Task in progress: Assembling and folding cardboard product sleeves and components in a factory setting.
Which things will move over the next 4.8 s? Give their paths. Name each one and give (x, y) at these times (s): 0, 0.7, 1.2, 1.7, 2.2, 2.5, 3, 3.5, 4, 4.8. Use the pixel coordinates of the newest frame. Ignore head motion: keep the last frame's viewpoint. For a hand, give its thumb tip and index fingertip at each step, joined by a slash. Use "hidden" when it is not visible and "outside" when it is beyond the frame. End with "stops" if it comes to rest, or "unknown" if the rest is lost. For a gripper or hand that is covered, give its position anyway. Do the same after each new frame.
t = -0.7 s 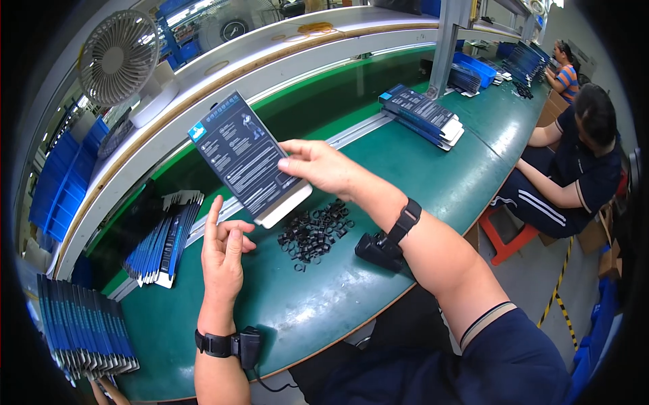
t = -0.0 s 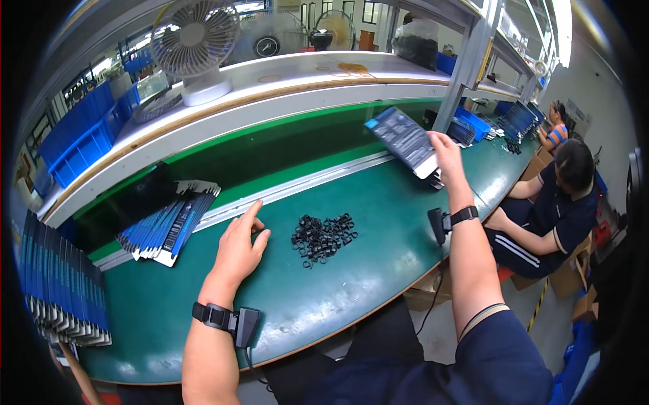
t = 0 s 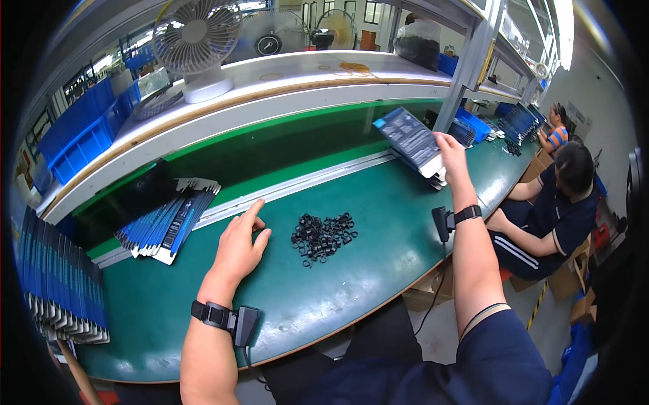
dark blue printed cardboard sleeve: (410, 141) (420, 150) stops
blue plastic bin: (77, 119) (77, 119) (77, 119) (77, 119) (77, 119) (85, 117) (67, 95) (69, 104) (62, 116) (89, 90)
left hand: (263, 234)/(258, 202) (273, 238)/(272, 212) (274, 239)/(271, 218) (246, 222)/(246, 202) (82, 166)/(82, 138) (65, 140)/(64, 108) (55, 122)/(48, 104) (53, 129)/(45, 112) (43, 147)/(35, 130) (52, 141)/(50, 131)
right hand: (434, 136)/(429, 134) (426, 130)/(426, 120) (267, 205)/(255, 188) (267, 212)/(259, 200) (257, 223)/(248, 210) (218, 240)/(201, 226) (116, 141)/(117, 132) (91, 130)/(100, 119) (85, 139)/(102, 134) (90, 115)/(99, 93)

